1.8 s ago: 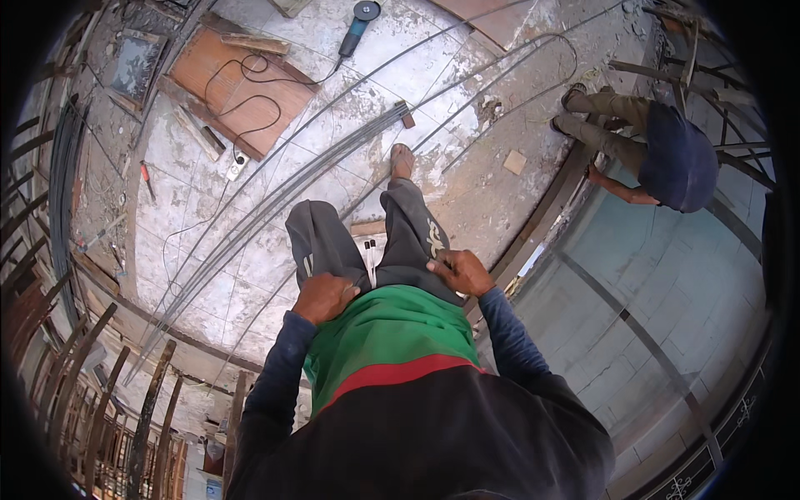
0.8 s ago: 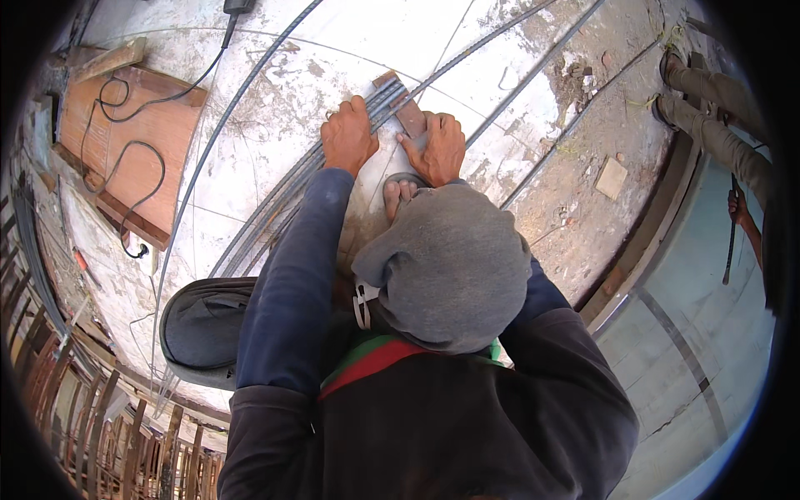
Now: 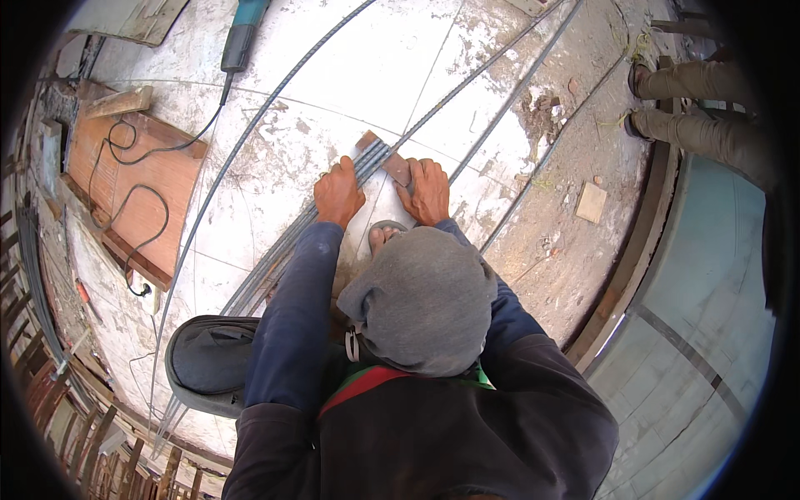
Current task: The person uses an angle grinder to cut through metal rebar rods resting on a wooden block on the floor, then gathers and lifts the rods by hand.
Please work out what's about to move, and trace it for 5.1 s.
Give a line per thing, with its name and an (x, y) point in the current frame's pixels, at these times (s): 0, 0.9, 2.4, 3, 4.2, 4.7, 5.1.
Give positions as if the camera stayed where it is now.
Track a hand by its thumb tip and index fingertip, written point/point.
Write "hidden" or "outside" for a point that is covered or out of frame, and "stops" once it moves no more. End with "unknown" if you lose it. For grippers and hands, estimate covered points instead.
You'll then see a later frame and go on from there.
teal angle grinder: (245, 25) (245, 25) (245, 25) (245, 25) (245, 25) (245, 25) (266, 18)
bundle of rebar rods: (290, 237) (289, 241) (281, 253) (283, 256) (295, 243) (283, 258) (281, 264)
left hand: (354, 187)/(346, 172) (357, 191)/(347, 177) (358, 186)/(349, 172) (365, 185)/(352, 170) (372, 186)/(359, 167) stops
right hand: (399, 185)/(411, 162) (394, 189)/(405, 165) (428, 145)/(435, 134) (405, 151)/(413, 142) (469, 121)/(482, 106) (256, 21)/(282, 26) (253, 21)/(278, 20)

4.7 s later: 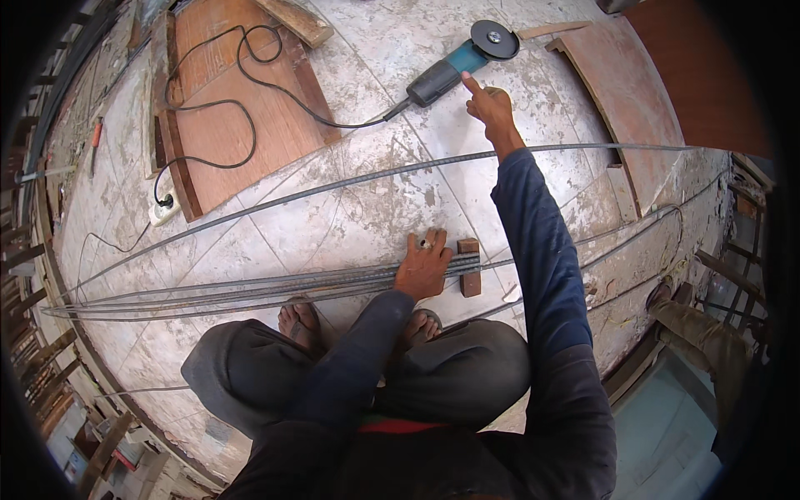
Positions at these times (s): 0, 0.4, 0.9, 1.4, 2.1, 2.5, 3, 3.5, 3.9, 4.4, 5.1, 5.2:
teal angle grinder: (460, 62) (459, 71) (575, 152) (679, 363) (556, 384) (538, 373) (537, 370) (535, 368) (530, 364) (555, 311) (539, 349) (539, 351)
bundle of rebar rods: (328, 282) (322, 287) (338, 283) (278, 297) (336, 279) (335, 267) (331, 263) (333, 258) (334, 252) stops
left hand: (439, 271)/(444, 252) (440, 273)/(441, 256) (464, 295)/(462, 287) (457, 290)/(427, 268) (454, 276)/(461, 252) (453, 274)/(449, 246) (455, 277)/(447, 248) (460, 273)/(451, 246) (463, 279)/(456, 245) (507, 343)/(507, 298) (485, 373)/(501, 348) (481, 374)/(497, 350)
right hand: (463, 75)/(474, 97) (448, 63)/(460, 77) (622, 89)/(600, 79) (690, 382)/(699, 341) (549, 374)/(566, 363) (523, 369)/(540, 359) (525, 369)/(543, 362) (519, 369)/(532, 360) (515, 361)/(523, 348) (553, 304)/(561, 299) (554, 361)/(538, 328) (552, 365)/(537, 332)

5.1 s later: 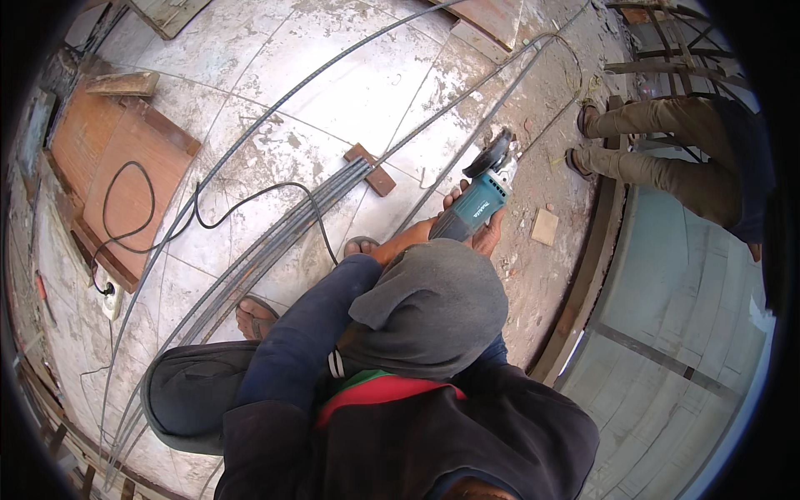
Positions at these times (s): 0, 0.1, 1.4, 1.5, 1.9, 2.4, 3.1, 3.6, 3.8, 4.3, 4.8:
teal angle grinder: (479, 200) (481, 202) (467, 161) (457, 162) (440, 169) (425, 170) (423, 168) (420, 167) (423, 168) stops
bundle of rebar rods: (269, 246) (269, 246) (269, 246) (269, 246) (262, 260) (270, 260) (272, 260) (276, 262) stops
left hand: (443, 255)/(446, 225) (440, 258)/(444, 230) (376, 243)/(351, 251) (343, 243)/(325, 255) (321, 251)/(310, 226) (321, 226)/(300, 208) (314, 227)/(301, 210) (313, 223)/(306, 207) stops
right hand: (508, 206)/(468, 184) (510, 212)/(472, 190) (453, 169)/(469, 142) (448, 176)/(461, 146) (434, 185)/(442, 147) (427, 195)/(434, 143) (428, 194)/(432, 142) (426, 193)/(429, 142) (428, 195)/(432, 144) (427, 195)/(429, 143) (432, 198)/(436, 148)

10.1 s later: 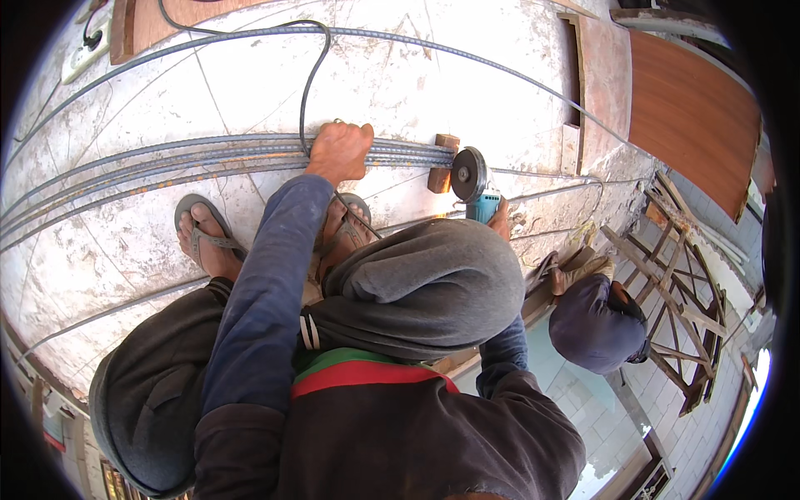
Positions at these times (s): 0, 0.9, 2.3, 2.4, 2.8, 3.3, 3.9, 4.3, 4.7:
bundle of rebar rods: (278, 151) (280, 126) (275, 115) stops
left hand: (351, 157)/(357, 143) (390, 141)/(356, 123) (374, 171)/(357, 166) stops

